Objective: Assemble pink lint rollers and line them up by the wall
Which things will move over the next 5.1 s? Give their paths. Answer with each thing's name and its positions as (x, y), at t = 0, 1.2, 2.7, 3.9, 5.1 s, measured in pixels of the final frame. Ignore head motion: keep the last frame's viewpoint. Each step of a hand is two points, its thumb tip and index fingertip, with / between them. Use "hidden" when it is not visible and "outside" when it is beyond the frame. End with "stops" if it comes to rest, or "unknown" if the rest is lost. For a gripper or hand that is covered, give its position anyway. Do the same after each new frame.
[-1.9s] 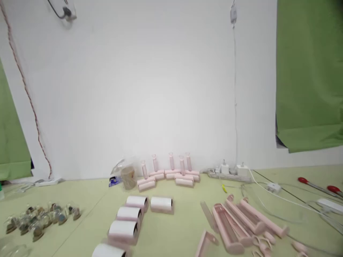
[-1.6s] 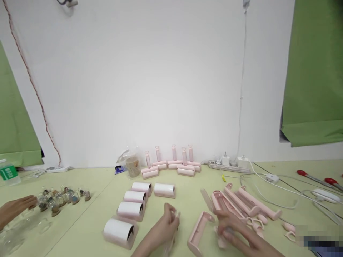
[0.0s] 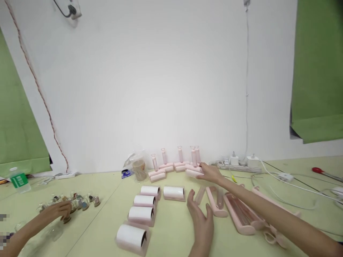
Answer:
pink lint roller with clear handle: (195, 172) outside outside outside outside
white lint roll: hidden outside outside (197, 235) (200, 197)
screwdriver with clear handle: hidden outside outside (249, 251) (215, 176)
left hand: (204, 204)/(192, 192) (207, 235)/(208, 232) (227, 255)/(216, 237) (202, 234)/(197, 230) (210, 201)/(201, 188)
right hand: (198, 173)/(199, 168) outside outside (233, 240)/(227, 246) (209, 162)/(203, 168)

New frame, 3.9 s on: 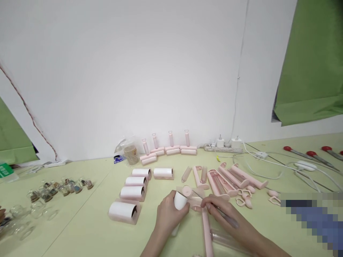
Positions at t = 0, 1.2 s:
white lint roll: (180, 205) (185, 175)
screwdriver with clear handle: (221, 213) (198, 156)
left hand: (185, 204)/(181, 201) (193, 177)/(186, 167)
right hand: (208, 206)/(204, 211) (194, 143)/(189, 149)

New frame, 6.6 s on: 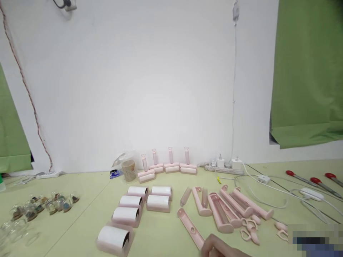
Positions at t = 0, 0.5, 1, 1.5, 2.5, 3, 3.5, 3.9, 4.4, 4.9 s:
pink lint roller with clear handle: (191, 229) (191, 229) (191, 229) (204, 228) (202, 205) stops
pink lint roller with clear handle: (188, 168) (188, 168) (188, 168) (188, 168) (187, 166) (205, 237) (201, 220) (193, 253) outside outside
white lint roll: hidden hidden hidden hidden hidden (206, 249) (189, 214) (181, 254) outside outside
translucent roller cover: hidden hidden hidden hidden hidden (202, 255) (186, 237) (196, 218) stops
screwdriver with clear handle: hidden hidden (251, 230) (236, 240) hidden hidden hidden (261, 234) outside outside

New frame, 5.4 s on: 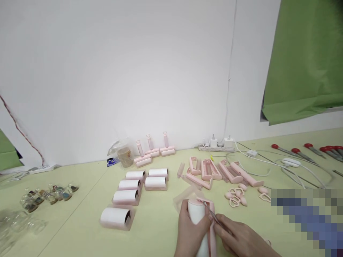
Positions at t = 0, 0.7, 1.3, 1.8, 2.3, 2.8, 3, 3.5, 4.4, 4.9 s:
pink lint roller with clear handle: (211, 230) (223, 224) stops
white lint roll: (198, 225) (190, 202) (194, 180) (204, 175) (203, 178) (197, 166) (210, 167) (210, 164) (183, 183) (178, 182)
screwdriver with clear handle: (223, 226) (251, 223) (243, 197) (248, 188) (242, 193) (251, 174) (250, 157) (257, 159) (217, 185) (218, 185)
round pink end cap: (195, 203) (191, 193) (197, 175) (209, 170) (211, 176) (223, 185) (223, 185) (223, 185) (215, 187) (187, 202)
left hand: (211, 214)/(201, 208) (199, 203)/(194, 196) (201, 185)/(195, 176) (210, 178)/(203, 170) (209, 182)/(202, 173) (202, 169)/(197, 159) (215, 171)/(210, 161) (218, 168)/(210, 156) (187, 183)/(181, 169) (181, 181)/(175, 169)
right hand: (223, 233)/(211, 228) (224, 208)/(222, 217) (218, 183)/(218, 191) (226, 175)/(225, 181) (222, 179)/(222, 186) (229, 163)/(234, 172) (239, 144)/(231, 157) (251, 143)/(236, 143) (217, 191)/(215, 187) (202, 180)/(204, 179)

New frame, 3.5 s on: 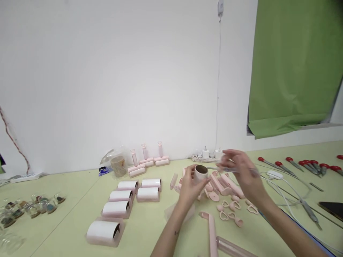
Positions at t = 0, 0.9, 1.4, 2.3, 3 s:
white lint roll: (200, 175) (175, 194) (170, 193) (185, 197) (150, 209)
translucent roller cover: (180, 213) (180, 213) (180, 213) (185, 209) (151, 217)
screwdriver with clear handle: (238, 170) (209, 197) (209, 196) (211, 194) (220, 217)
round pink end cap: (214, 196) (206, 199) (178, 214) hidden hidden
left hand: (208, 179)/(200, 167) (179, 194)/(173, 180) (174, 192)/(168, 179) (191, 205)/(185, 193) (153, 214)/(157, 201)
right hand: (233, 156)/(221, 155) (209, 203)/(206, 198) (194, 192)/(196, 190) (202, 190)/(207, 200) (219, 236)/(221, 228)

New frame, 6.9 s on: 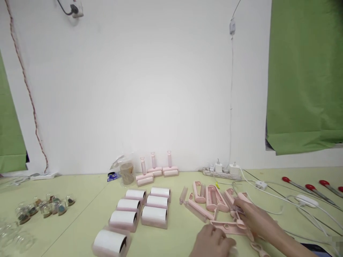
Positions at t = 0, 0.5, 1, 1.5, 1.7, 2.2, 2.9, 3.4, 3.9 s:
pink lint roller with clear handle: (145, 179) (145, 179) (145, 179) (163, 182) (210, 243) (200, 206) outside outside outside
translucent roller cover: hidden hidden hidden (161, 187) (212, 256) (199, 231) stops
screwdriver with clear handle: (239, 209) (235, 206) (202, 184) (172, 164) (207, 206) (262, 214) (252, 244) outside hidden
left hand: (229, 254)/(232, 243) (228, 247)/(214, 217) unknown
right hand: (240, 212)/(239, 216) (234, 204)/(236, 211) (146, 168)/(148, 165) (165, 164)/(169, 167) (193, 199)/(201, 206) (238, 204)/(234, 198) (232, 230)/(230, 244) outside unknown

